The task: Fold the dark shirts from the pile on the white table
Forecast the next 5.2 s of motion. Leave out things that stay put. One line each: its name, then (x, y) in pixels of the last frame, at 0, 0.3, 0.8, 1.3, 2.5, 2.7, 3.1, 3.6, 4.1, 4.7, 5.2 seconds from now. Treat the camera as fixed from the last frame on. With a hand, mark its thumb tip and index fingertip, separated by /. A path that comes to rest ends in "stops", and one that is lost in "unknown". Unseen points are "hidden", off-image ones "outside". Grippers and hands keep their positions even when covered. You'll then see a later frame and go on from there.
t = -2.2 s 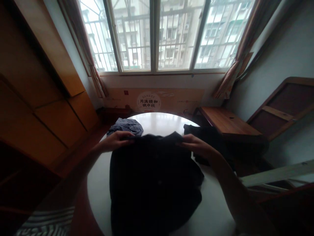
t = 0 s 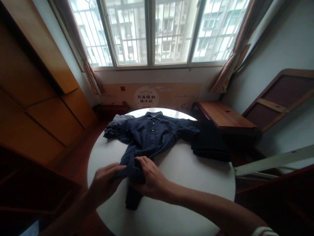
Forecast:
navy short-sleeved button shirt: (148, 146) (148, 147) (151, 154) (152, 162) (155, 156) (157, 157) (153, 157) stops
left hand: (125, 171)/(127, 172) (115, 165)/(120, 161) (108, 200)/(120, 195) (148, 148)/(150, 141) (155, 121)/(153, 121) (155, 120)/(153, 118) (141, 119)/(140, 117) (123, 126)/(122, 124) (126, 128)/(122, 131) (118, 159)/(110, 164) (108, 184)/(103, 191)
right hand: (135, 185)/(133, 159) (150, 183)/(145, 163) (198, 195)/(179, 172) (154, 150)/(153, 142) (153, 217)/(149, 177) (156, 230)/(148, 186) (154, 227)/(147, 185) (155, 228)/(147, 193) (165, 187)/(159, 172) (165, 185)/(158, 171) (193, 196)/(192, 179)

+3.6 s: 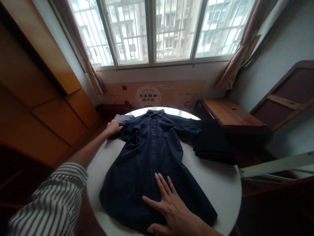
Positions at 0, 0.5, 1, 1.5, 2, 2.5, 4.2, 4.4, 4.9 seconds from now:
left hand: (123, 127)/(122, 125) (125, 129)/(121, 132) (116, 161)/(108, 166) (106, 186)/(101, 193) (145, 153)/(148, 149) (151, 147)/(155, 140) (159, 135)/(159, 130) stops
right hand: outside/(145, 197) (163, 192)/(158, 175) (164, 189)/(158, 173) (194, 202)/(193, 183) (204, 229)/(192, 195) (212, 221)/(193, 200) (188, 110)/(190, 112) (177, 111)/(179, 112) (174, 116)/(176, 115)

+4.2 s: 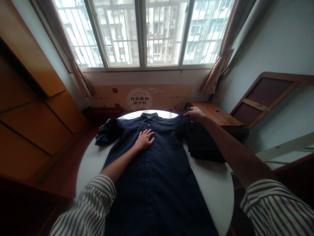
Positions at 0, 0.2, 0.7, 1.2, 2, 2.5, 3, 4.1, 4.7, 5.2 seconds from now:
left hand: (155, 139)/(154, 133) (155, 139)/(154, 133) (155, 139)/(154, 133) (154, 131)/(153, 130) (148, 125)/(145, 121) (146, 142)/(146, 141) (90, 230)/(106, 214) (116, 141)/(116, 145) unknown
right hand: (182, 113)/(184, 115) (172, 114)/(173, 115) (168, 119)/(170, 118) (166, 117)/(167, 114) (197, 179)/(198, 172) (202, 210)/(199, 197) unknown

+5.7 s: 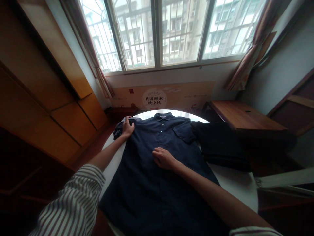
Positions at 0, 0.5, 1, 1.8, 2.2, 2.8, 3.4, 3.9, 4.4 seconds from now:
left hand: (134, 125)/(133, 118) (135, 124)/(129, 121) (130, 119)/(128, 119) (139, 134)/(135, 134) (143, 124)/(139, 122) (141, 119)/(137, 115) (139, 124)/(141, 120) (112, 217)/(120, 200) (99, 209)/(112, 199)
right hand: (155, 158)/(155, 160) (156, 158)/(155, 159) (156, 158)/(155, 160) (156, 158)/(155, 160) (155, 158)/(155, 160) (156, 158)/(155, 160) (152, 161)/(148, 157) (169, 183)/(161, 170) (241, 226)/(246, 213)

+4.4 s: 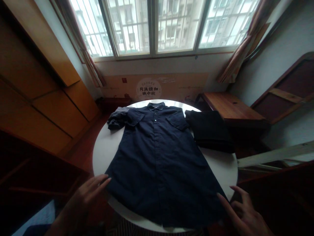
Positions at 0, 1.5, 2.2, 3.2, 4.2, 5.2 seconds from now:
left hand: (98, 191)/(110, 182) (105, 171)/(110, 173) (142, 125)/(143, 118) (142, 124)/(143, 118) (126, 144)/(122, 146) (134, 115)/(132, 113)
right hand: (223, 194)/(227, 184) (208, 167)/(211, 171) (128, 182)/(125, 160) (171, 212)/(161, 178) (146, 151)/(144, 158) (99, 192)/(99, 199)

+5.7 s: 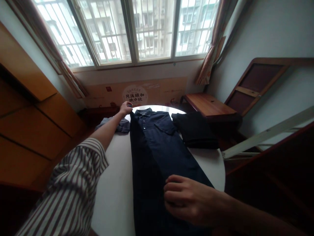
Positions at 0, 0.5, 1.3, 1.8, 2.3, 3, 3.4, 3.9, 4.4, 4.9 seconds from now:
navy short-sleeved button shirt: (155, 163) (169, 163) (171, 162) (171, 160) (159, 154) (158, 156) (157, 156) (154, 161) (154, 157) (152, 152)
left hand: (132, 111)/(132, 105) (164, 112)/(165, 107) (152, 114)/(149, 112) (149, 114)/(145, 114) (140, 111)/(137, 109) (150, 221)/(137, 219) (142, 225)/(142, 228) outside (187, 205)/(185, 194) (186, 207)/(187, 201)
right hand: (169, 208)/(169, 212) (229, 222)/(212, 214) (221, 191)/(219, 176) (215, 192)/(216, 199) (193, 188)/(198, 198) (188, 181)/(194, 190) (189, 183)/(195, 193) (175, 164)/(183, 171) (157, 123)/(159, 124) (154, 112)/(155, 113)

